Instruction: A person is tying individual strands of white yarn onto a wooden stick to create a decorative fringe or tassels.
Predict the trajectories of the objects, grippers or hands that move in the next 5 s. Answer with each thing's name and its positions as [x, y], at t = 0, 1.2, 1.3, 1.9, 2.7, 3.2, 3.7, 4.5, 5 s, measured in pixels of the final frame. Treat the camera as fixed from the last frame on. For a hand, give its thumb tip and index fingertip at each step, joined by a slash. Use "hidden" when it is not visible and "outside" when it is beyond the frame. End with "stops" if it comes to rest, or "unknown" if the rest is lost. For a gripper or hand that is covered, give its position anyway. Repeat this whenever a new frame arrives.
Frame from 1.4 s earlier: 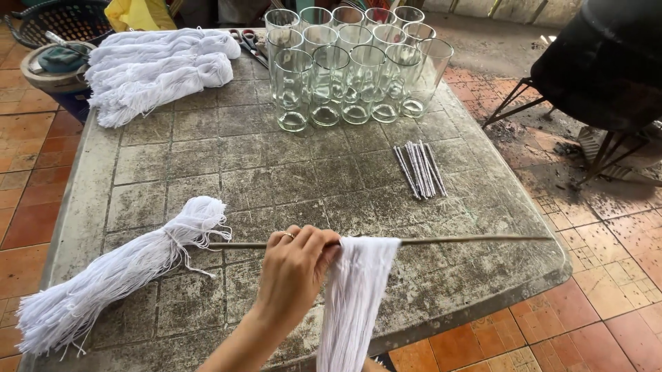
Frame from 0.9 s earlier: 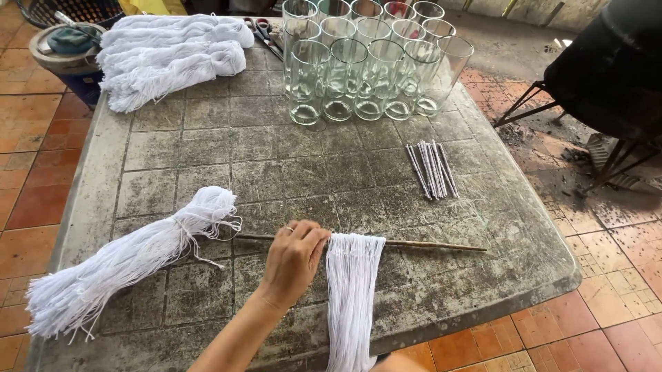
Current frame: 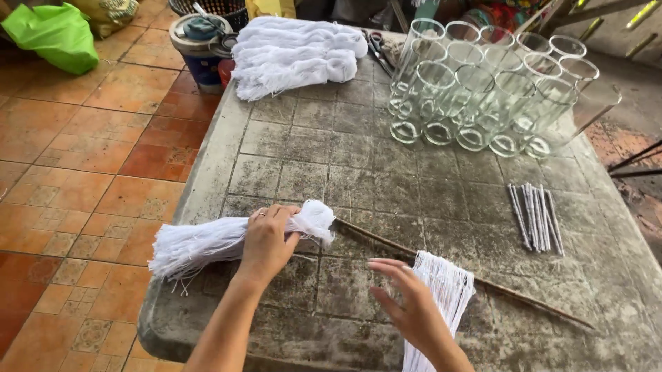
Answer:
white yarn strand: hidden hidden [363, 363] [358, 302] [336, 304] [332, 301] [353, 305] [345, 311] [373, 305]
left hand: [296, 233]/[297, 210] [317, 243]/[330, 212] [340, 271]/[365, 239] [305, 292]/[307, 306] [337, 315]/[345, 310] [334, 313]/[337, 308] [341, 320]/[340, 302] [346, 299]/[347, 300] [348, 321]/[357, 330]
right hand: [375, 291]/[374, 264] outside [379, 359]/outside [444, 278]/[428, 279] [336, 319]/[333, 314] [346, 314]/[341, 310] [348, 313]/[342, 307] [339, 322]/[335, 321] [418, 295]/[410, 292]

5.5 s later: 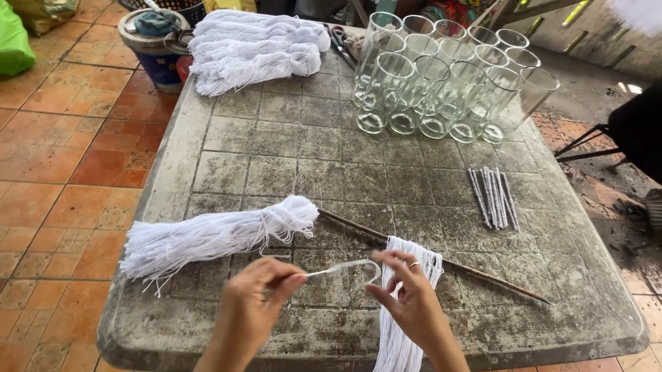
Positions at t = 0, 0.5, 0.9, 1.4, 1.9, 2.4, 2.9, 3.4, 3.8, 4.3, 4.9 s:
white yarn strand: [344, 266] [326, 275] [318, 304] [352, 284] [357, 273] [360, 288] [348, 285] [341, 286] [346, 286] [342, 283] [347, 281]
left hand: [302, 281]/[303, 278] [318, 301]/[325, 300] [329, 295]/[328, 290] [368, 330]/[358, 324] [348, 278]/[355, 271] [354, 285]/[353, 287] [334, 273]/[335, 276] [330, 269]/[331, 275] [343, 278]/[338, 286] [346, 275]/[337, 287] [346, 282]/[336, 290]
right hand: [370, 290]/[375, 262] [327, 274]/[324, 264] [349, 301]/[342, 298] [359, 276]/[356, 269] [363, 280]/[361, 277] [364, 269]/[364, 285] [359, 283]/[357, 292] [351, 293]/[346, 292] [342, 291]/[342, 277] [348, 286]/[346, 283] [354, 289]/[352, 291]

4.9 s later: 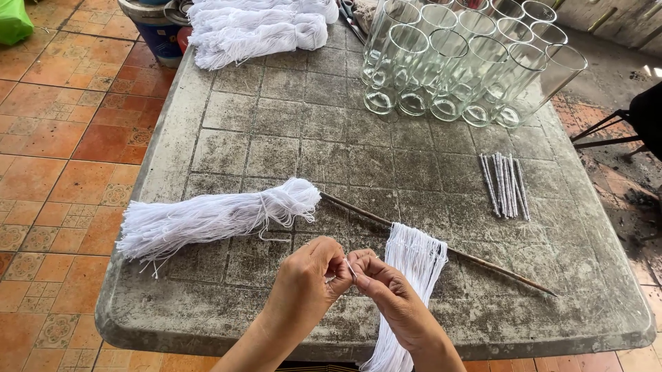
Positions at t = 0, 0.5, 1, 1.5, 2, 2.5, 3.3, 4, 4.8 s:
white yarn strand: [350, 270] [369, 263] [363, 276] [350, 264] [318, 263] [333, 275] [329, 211] [347, 217] [339, 217]
white yarn strand: hidden hidden hidden hidden hidden hidden [294, 217] [309, 221] [303, 222]
left hand: [348, 271]/[338, 278] [381, 290]/[372, 266] [358, 285]/[352, 278] [335, 283]/[333, 289] [326, 284]/[316, 267] [331, 289]/[327, 284] [274, 218]/[276, 209] [293, 228]/[294, 219] [286, 223]/[287, 216]
right hand: [356, 278]/[354, 280] [381, 258]/[368, 261] [380, 249]/[366, 250] [378, 240]/[340, 225] [337, 259]/[306, 238] [348, 258]/[328, 228] [307, 222]/[312, 225] [321, 225]/[325, 227] [317, 233]/[316, 224]

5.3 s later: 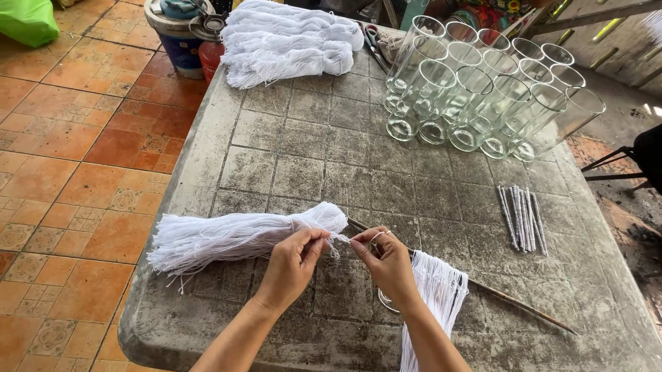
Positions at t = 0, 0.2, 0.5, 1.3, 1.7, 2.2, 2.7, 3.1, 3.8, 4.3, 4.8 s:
white yarn strand: [376, 237] [405, 284] [403, 281] [398, 274] [341, 284] [367, 304] [373, 302] [383, 295] [394, 297] [495, 263] [505, 269]
white yarn strand: [340, 239] [340, 264] outside [327, 303] [354, 292] [332, 313] [343, 310] [356, 307] [343, 311] [400, 283] [382, 267]
left hand: [322, 245]/[327, 234] [305, 228]/[310, 211] [314, 228]/[320, 213] [271, 306]/[270, 295] [298, 337]/[301, 334] [329, 317]/[331, 316] [337, 321]/[340, 308] [341, 314]/[348, 298] [340, 314]/[326, 270] [341, 315]/[352, 311] [296, 277]/[293, 276]
right hand: [352, 246]/[352, 245] [375, 304]/[377, 315] [399, 364]/outside [368, 301]/[371, 292] [314, 305]/[316, 305] [338, 319]/[337, 302] [351, 311]/[338, 311] [343, 317]/[328, 322] [343, 314]/[330, 308] [475, 255]/[465, 248] [486, 258]/[476, 247]

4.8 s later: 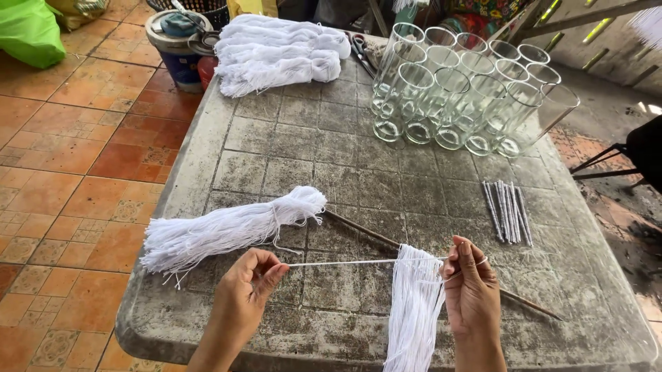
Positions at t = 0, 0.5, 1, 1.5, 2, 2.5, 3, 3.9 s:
white yarn strand: [482, 260] [363, 263] [363, 285] [394, 273] [393, 277] [391, 270] [387, 268] [392, 279]
white yarn strand: [364, 261] [330, 279] [319, 309] [346, 291] [357, 284] [361, 282] [362, 278] [348, 285]
left hand: [282, 273]/[279, 273] [315, 281]/[322, 267] [332, 310]/[337, 305] [363, 345]/[359, 341] [352, 279]/[351, 282] [360, 289]/[357, 270] [359, 285]/[355, 280] [329, 274]/[326, 272]
right hand: [464, 250]/[455, 241] [330, 285]/[329, 272] [324, 308]/[320, 305] [360, 284]/[360, 281] [362, 289]/[364, 287] [371, 280]/[363, 277] [370, 274]/[367, 280] [363, 282]/[359, 287]

